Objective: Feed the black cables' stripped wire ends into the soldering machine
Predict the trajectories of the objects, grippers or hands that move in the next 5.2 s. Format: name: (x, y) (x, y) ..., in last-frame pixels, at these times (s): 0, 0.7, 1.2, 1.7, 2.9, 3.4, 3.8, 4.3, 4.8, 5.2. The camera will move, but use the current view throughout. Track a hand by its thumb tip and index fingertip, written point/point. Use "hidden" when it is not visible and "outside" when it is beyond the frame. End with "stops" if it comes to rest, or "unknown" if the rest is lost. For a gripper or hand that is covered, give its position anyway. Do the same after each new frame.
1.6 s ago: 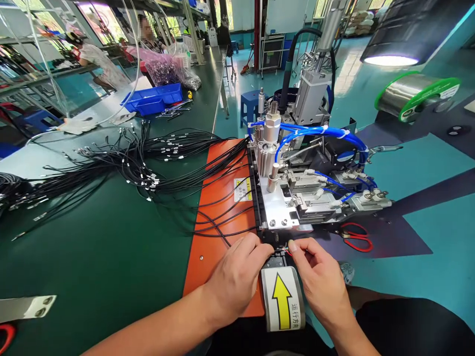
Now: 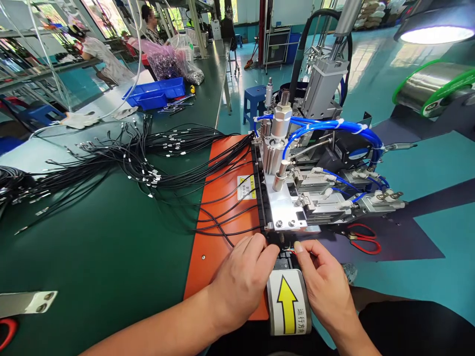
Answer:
single black cable: (221, 228) (222, 229) (221, 229) (221, 229) (224, 219) stops
bundle of black cables: (197, 175) (197, 175) (197, 175) (197, 175) (204, 167) (181, 165) (186, 164) (178, 228) (187, 237) (197, 231)
left hand: (266, 260)/(276, 260) (267, 260)/(275, 261) (269, 260)/(276, 258) (267, 260)/(274, 258) (237, 137)/(233, 132) (249, 136)/(242, 135) (216, 102)/(221, 113) (191, 326)/(205, 274) (279, 315)/(285, 308) (284, 310)/(283, 310)
right hand: (295, 244)/(293, 256) (299, 252)/(297, 260) (301, 252)/(293, 245) (296, 245)/(294, 253) unknown

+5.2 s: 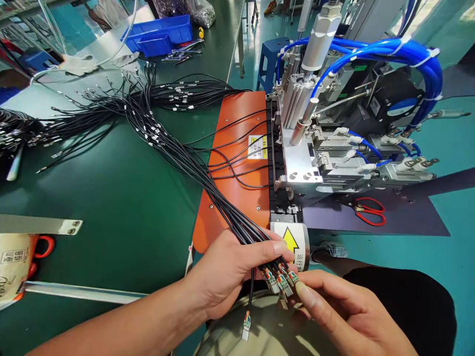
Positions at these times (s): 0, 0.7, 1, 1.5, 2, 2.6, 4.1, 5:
left hand: (290, 247)/(287, 250) (287, 252)/(289, 250) (287, 250)/(286, 248) (290, 253)/(290, 248) (287, 258)/(295, 240) (287, 256)/(287, 247) (290, 257)/(295, 243) (289, 257)/(296, 238)
right hand: (297, 295)/(278, 289) (300, 281)/(289, 301) (296, 285)/(291, 305) (295, 279)/(290, 297) (294, 276)/(290, 294) (292, 279)/(290, 302) (294, 284)/(292, 291) (302, 273)/(296, 268)

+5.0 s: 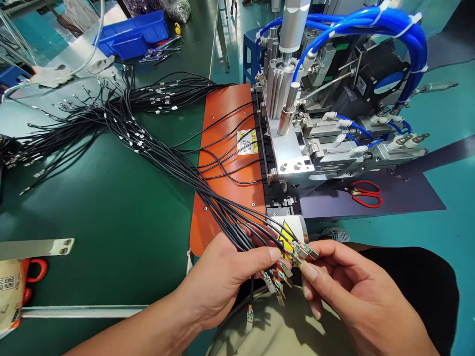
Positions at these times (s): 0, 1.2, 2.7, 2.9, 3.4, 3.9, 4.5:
left hand: (286, 253)/(292, 232) (285, 253)/(287, 230) (288, 249)/(286, 248) (287, 249)/(284, 247) (290, 258)/(288, 254) (288, 256)/(286, 252) (291, 263)/(293, 246)
right hand: (301, 267)/(296, 261) (289, 275)/(285, 261) (293, 273)/(283, 261) (293, 270)/(282, 260) (300, 265)/(289, 247) (302, 286)/(293, 257) (296, 285)/(294, 245)

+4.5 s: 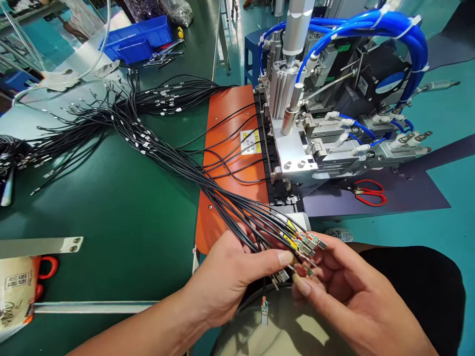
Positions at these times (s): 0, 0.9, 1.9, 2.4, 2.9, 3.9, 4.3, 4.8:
left hand: (297, 258)/(298, 242) (292, 254)/(299, 245) (291, 252)/(294, 247) (291, 249)/(295, 238) (289, 250)/(295, 243) (287, 245)/(291, 243) (285, 244)/(286, 242) (283, 244)/(280, 241)
right hand: (301, 280)/(298, 242) (302, 265)/(290, 250) (289, 262)/(288, 253) (286, 260)/(285, 251) (283, 255)/(281, 249) (287, 258)/(282, 245) (288, 277)/(282, 241) (290, 267)/(276, 248)

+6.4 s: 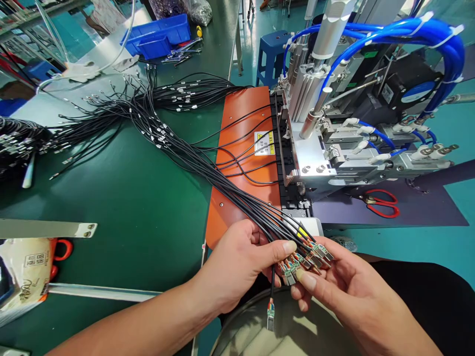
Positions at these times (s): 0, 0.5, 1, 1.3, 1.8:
left hand: (302, 245)/(296, 246) (307, 242)/(296, 247) (307, 244)/(294, 248) (308, 256)/(297, 245) (297, 271)/(291, 243)
right hand: (299, 273)/(289, 256) (292, 275)/(283, 258) (287, 280)/(282, 264) (289, 272)/(280, 256) (293, 269)/(284, 252)

